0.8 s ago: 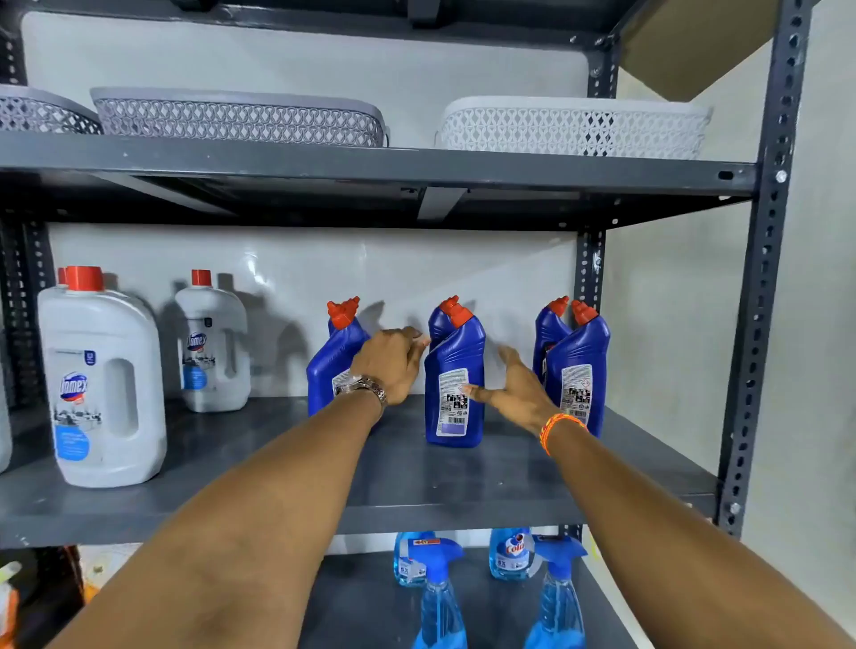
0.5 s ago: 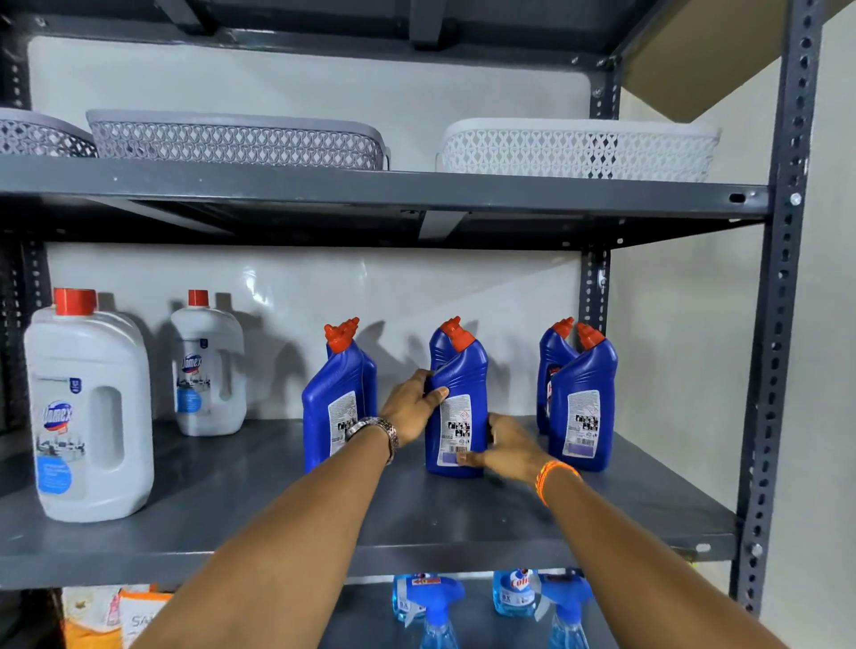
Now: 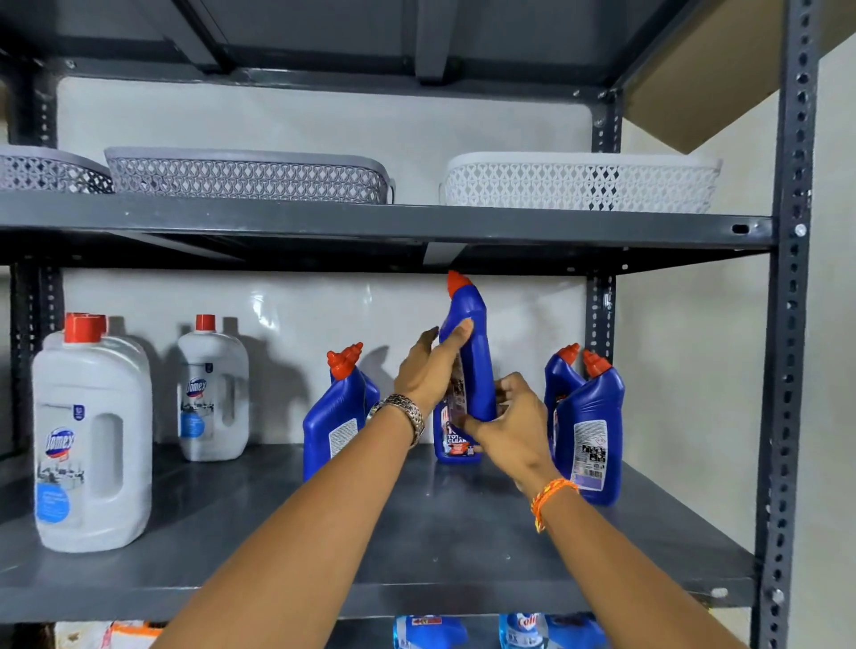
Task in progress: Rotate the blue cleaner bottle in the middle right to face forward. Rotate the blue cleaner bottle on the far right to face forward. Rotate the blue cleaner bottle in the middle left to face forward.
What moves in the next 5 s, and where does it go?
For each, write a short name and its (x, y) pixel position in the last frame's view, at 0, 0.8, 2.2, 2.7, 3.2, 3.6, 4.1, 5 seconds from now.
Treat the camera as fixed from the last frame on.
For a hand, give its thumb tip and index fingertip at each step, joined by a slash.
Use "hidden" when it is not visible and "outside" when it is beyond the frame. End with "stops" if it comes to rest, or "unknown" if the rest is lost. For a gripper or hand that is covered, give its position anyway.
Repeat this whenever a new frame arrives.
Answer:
blue Harpic bottle with red cap: (468, 359) (462, 429) stops
blue Harpic bottle with red cap: (590, 435) (590, 435) (586, 393) (578, 384) (593, 415) (594, 432) stops
blue Harpic bottle with red cap: (334, 428) (334, 428) (334, 428) (334, 428) (334, 428) (334, 428) (353, 434) (332, 373)
left hand: (472, 321)/(450, 332) (449, 412)/(453, 410) (577, 390)/(567, 387) (591, 360)/(584, 362) (583, 391)/(585, 389) (586, 415)/(588, 409) (376, 396)/(354, 370) (334, 341)/(318, 349)
right hand: (453, 419)/(484, 395) (445, 487)/(467, 454) (602, 435)/(595, 419) (590, 450)/(610, 422) (597, 470)/(609, 437) (594, 490)/(605, 456) (512, 444)/(525, 395) (322, 423)/(345, 399)

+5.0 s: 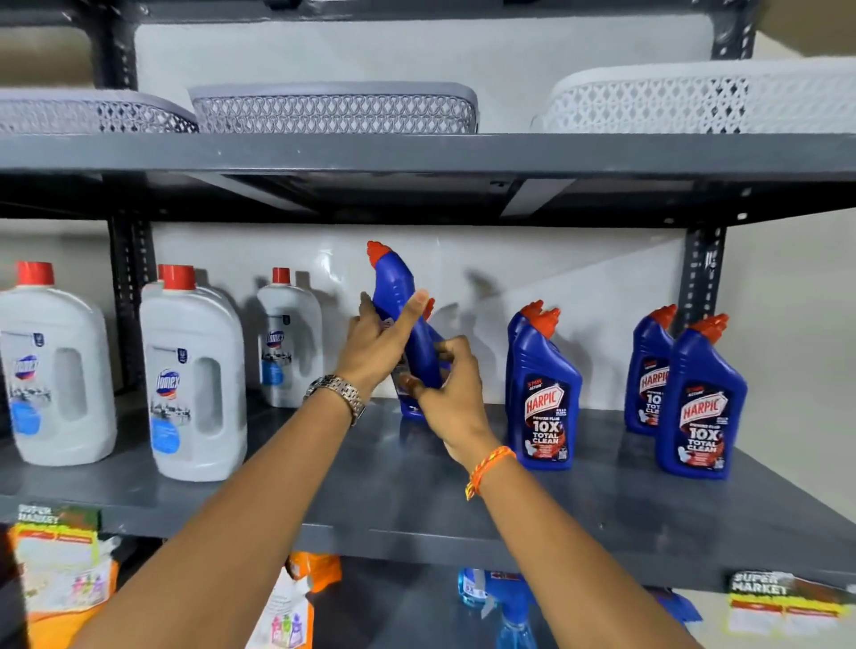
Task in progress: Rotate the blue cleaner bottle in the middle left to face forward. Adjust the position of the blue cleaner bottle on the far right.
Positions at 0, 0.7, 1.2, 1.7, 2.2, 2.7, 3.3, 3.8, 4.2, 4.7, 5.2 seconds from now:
blue Harpic bottle with red cap: (544, 399) (544, 399) (544, 399) (544, 399) (544, 399) (544, 399) (562, 416) (565, 425) (572, 427) stops
blue Harpic bottle with red cap: (701, 405) (701, 405) (701, 405) (701, 405) (701, 405) (701, 405) (701, 405) (701, 405) (701, 405) (692, 404) (720, 427)
blue Harpic bottle with red cap: (408, 328) (406, 388) (406, 394) (401, 412) (395, 416) stops
left hand: (418, 293)/(396, 303) (391, 374)/(399, 372) (389, 405)/(387, 410) (378, 429)/(379, 426) (373, 439)/(371, 434) (507, 454)/(490, 416) (551, 457)/(532, 436) (554, 468)/(532, 445) (595, 447)/(580, 419) (683, 419)/(662, 417) (722, 454)/(694, 450)
right hand: (402, 378)/(425, 355) (406, 427)/(419, 402) (406, 426)/(417, 408) (404, 451)/(418, 422) (399, 455)/(417, 422) (564, 418)/(590, 403) (591, 444)/(584, 427) (595, 454)/(586, 434) (696, 443)/(701, 424) (733, 421)/(724, 414) (775, 452)/(757, 440)

